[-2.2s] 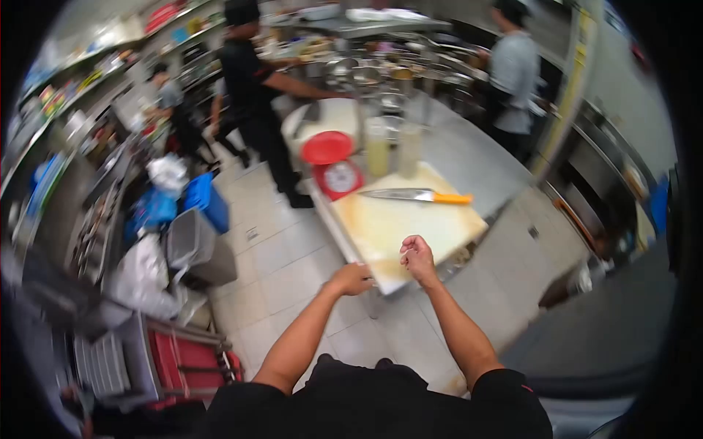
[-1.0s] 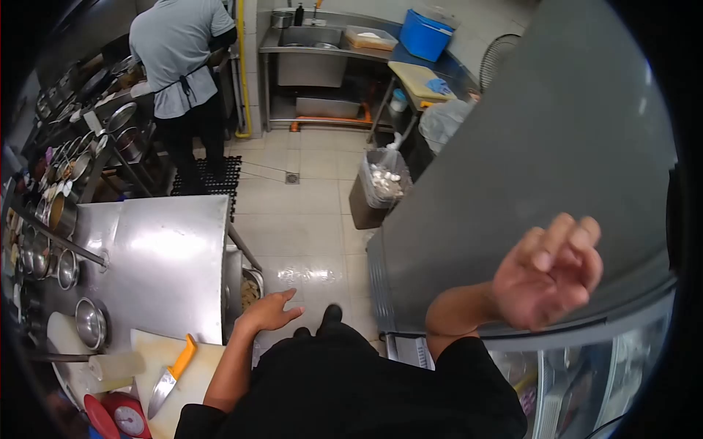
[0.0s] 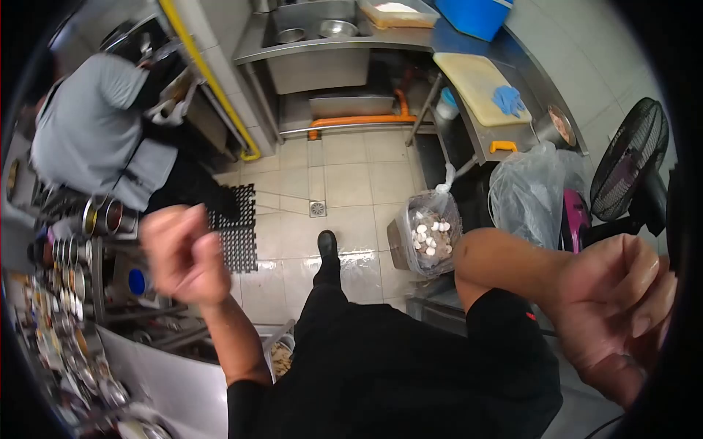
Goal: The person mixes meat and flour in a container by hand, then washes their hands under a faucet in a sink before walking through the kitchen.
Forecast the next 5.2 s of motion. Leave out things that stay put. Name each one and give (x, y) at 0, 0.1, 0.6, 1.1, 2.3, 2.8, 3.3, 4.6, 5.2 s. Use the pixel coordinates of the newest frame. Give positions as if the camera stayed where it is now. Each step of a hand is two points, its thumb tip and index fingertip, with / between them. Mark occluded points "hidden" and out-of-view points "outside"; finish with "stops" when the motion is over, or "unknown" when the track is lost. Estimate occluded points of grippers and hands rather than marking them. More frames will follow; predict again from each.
left hand: (208, 226)/(198, 211) (118, 210)/(117, 180) outside outside (377, 8)/(366, 7) (376, 9)/(366, 6) (375, 7)/(367, 4) (368, 1)/(368, 4) outside/(366, 3)

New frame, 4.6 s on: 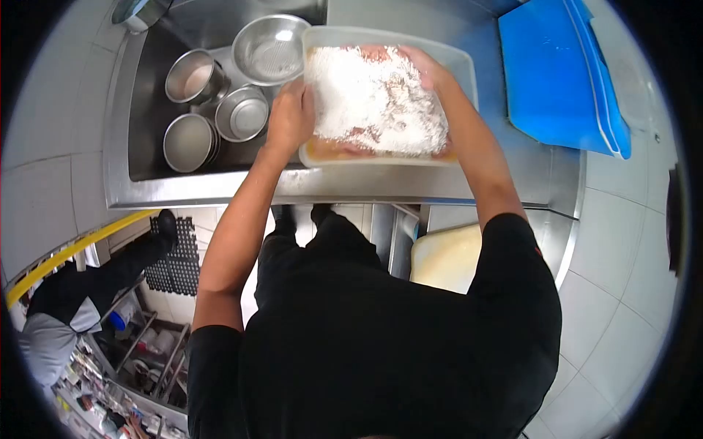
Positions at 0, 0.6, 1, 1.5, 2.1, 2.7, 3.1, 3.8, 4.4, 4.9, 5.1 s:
raw meat and flour mixture: (376, 103) (374, 104) (376, 102) (377, 105) (383, 111) (380, 103) (378, 104) (384, 108) (381, 105) (389, 110) (387, 110)
left hand: (308, 88)/(308, 89) (299, 92)/(300, 92) (301, 95)/(300, 93) (300, 93)/(301, 93) (298, 94)/(302, 98) (302, 94)/(304, 95) (301, 93)/(302, 95) (305, 89)/(308, 90) (303, 93)/(307, 88) (351, 68)/(341, 62) (377, 60)/(369, 61)
right hand: (395, 48)/(381, 58) (353, 133)/(337, 109) (319, 61)/(324, 64) (330, 67)/(328, 74) (378, 148)/(355, 126) (372, 111)/(364, 79) (351, 74)/(337, 59) (417, 84)/(422, 60) (364, 119)/(350, 86) (441, 72)/(439, 76) (408, 56)/(401, 63)

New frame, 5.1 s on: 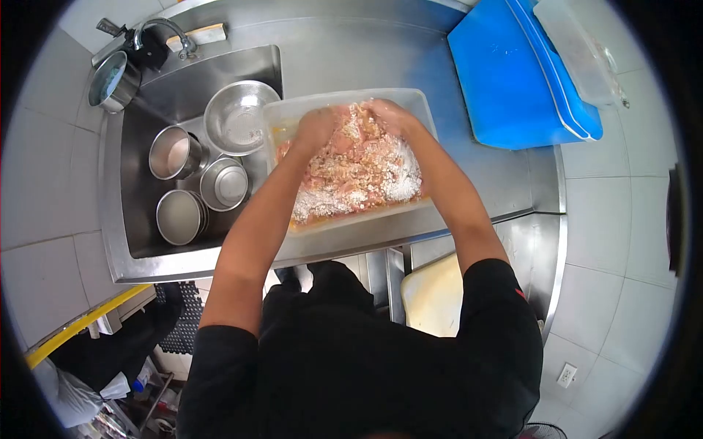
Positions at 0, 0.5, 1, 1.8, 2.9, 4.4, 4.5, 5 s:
clear rectangular plastic container: (351, 158) (353, 168) (354, 166) (354, 143) (347, 149) stops
raw meat and flour mixture: (354, 162) (355, 180) (351, 171) (359, 146) (351, 157) (346, 151) (343, 148) (350, 164)
left hand: (334, 118)/(328, 119) (328, 164)/(321, 150) (359, 140)/(333, 124) (343, 93)/(342, 105) (311, 123)/(328, 131) (299, 104)/(300, 113) (303, 99)/(314, 107) (352, 166)/(331, 170)
right hand: (363, 106)/(358, 114) (404, 166)/(394, 148) (363, 135)/(368, 138) (388, 97)/(379, 106) (336, 117)/(337, 112) (350, 94)/(349, 100) (330, 93)/(320, 106) (382, 170)/(381, 161)

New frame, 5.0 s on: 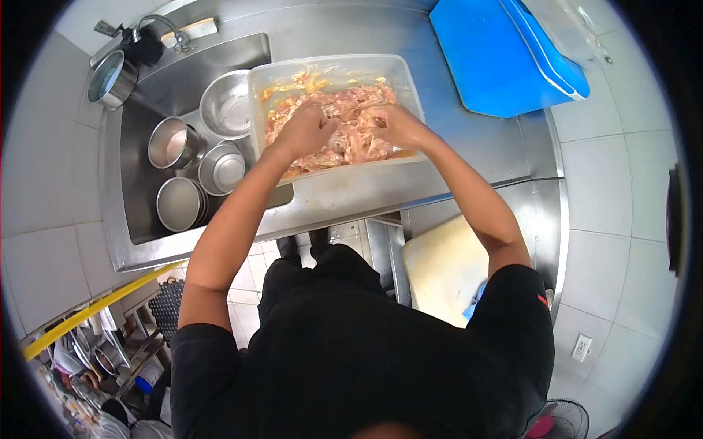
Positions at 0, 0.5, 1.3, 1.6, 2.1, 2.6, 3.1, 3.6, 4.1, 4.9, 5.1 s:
raw meat and flour mixture: (338, 126) (337, 121) (339, 123) (336, 119) (334, 116) (335, 110) (335, 117) (332, 123) (335, 111) stops
left hand: (340, 127)/(321, 134) (342, 102)/(332, 90) (326, 128)/(328, 104) (329, 146)/(298, 148) (347, 120)/(323, 134) (343, 116)/(340, 87) (323, 122)/(315, 110) (306, 104)/(295, 83) (309, 58)/(306, 69) (319, 103)/(300, 116) (312, 87)/(310, 99)
right hand: (369, 130)/(369, 122) (334, 97)/(341, 85) (361, 104)/(356, 88) (383, 119)/(395, 130) (351, 108)/(344, 116) (354, 105)/(354, 94) (374, 96)/(370, 87) (354, 138)/(362, 139) (353, 57)/(346, 68) (348, 71)/(348, 71) (321, 66)/(323, 76)

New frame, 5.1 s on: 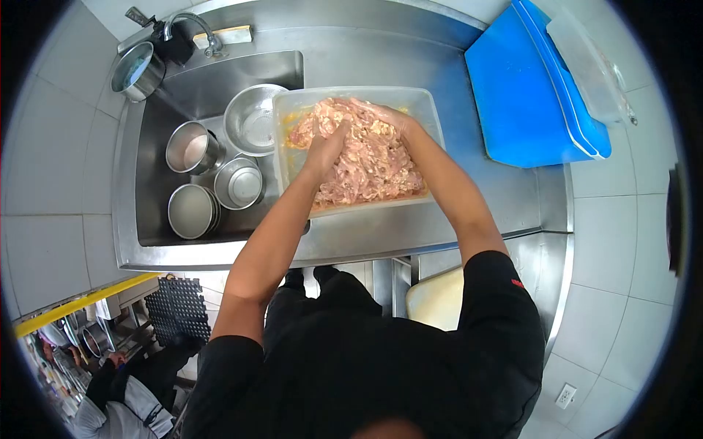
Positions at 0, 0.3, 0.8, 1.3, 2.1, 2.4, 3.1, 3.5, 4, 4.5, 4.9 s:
raw meat and flour mixture: (359, 151) (363, 145) (361, 159) (342, 159) (362, 159) (367, 154) (364, 164) (357, 157) (356, 153) (363, 144) (359, 147)
left hand: (346, 123)/(340, 133) (354, 123)/(348, 115) (350, 163)/(346, 129) (325, 170)/(321, 146) (366, 120)/(354, 112) (388, 111)/(384, 113) (361, 159)/(350, 130) (345, 191)/(334, 180) (350, 155)/(354, 174) (370, 126)/(365, 143) (359, 135)/(351, 121)
right hand: (356, 100)/(356, 109) (364, 99)/(355, 90) (395, 155)/(390, 134) (284, 126)/(286, 122) (401, 149)/(408, 149) (392, 127)/(390, 129) (394, 142)/(390, 128) (403, 163)/(410, 158) (367, 145)/(363, 147) (378, 129)/(379, 128) (392, 128)/(397, 122)

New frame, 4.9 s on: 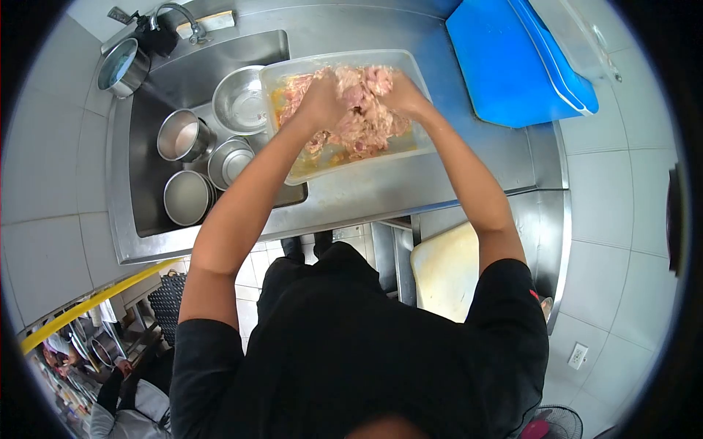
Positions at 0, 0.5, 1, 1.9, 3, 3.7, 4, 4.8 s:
clear rectangular plastic container: (349, 114) (349, 114) (349, 114) (349, 114) (349, 114) (349, 114) (349, 114) (335, 98)
raw meat and flour mixture: (349, 109) (348, 110) (350, 106) (341, 115) (343, 119) (337, 117) (347, 119) (336, 117)
left hand: (349, 96)/(339, 84) (319, 89)/(346, 104) (334, 79)/(359, 78) (311, 107)/(304, 96) (314, 104)/(306, 107) (308, 70)/(306, 69) (310, 90)/(306, 88) (277, 60)/(275, 59)
right hand: (380, 89)/(384, 84) (350, 68)/(358, 78) (355, 87)/(355, 78) (347, 69)/(350, 72) (362, 122)/(359, 117) (330, 103)/(329, 96) (347, 89)/(332, 74) (275, 100)/(274, 96)

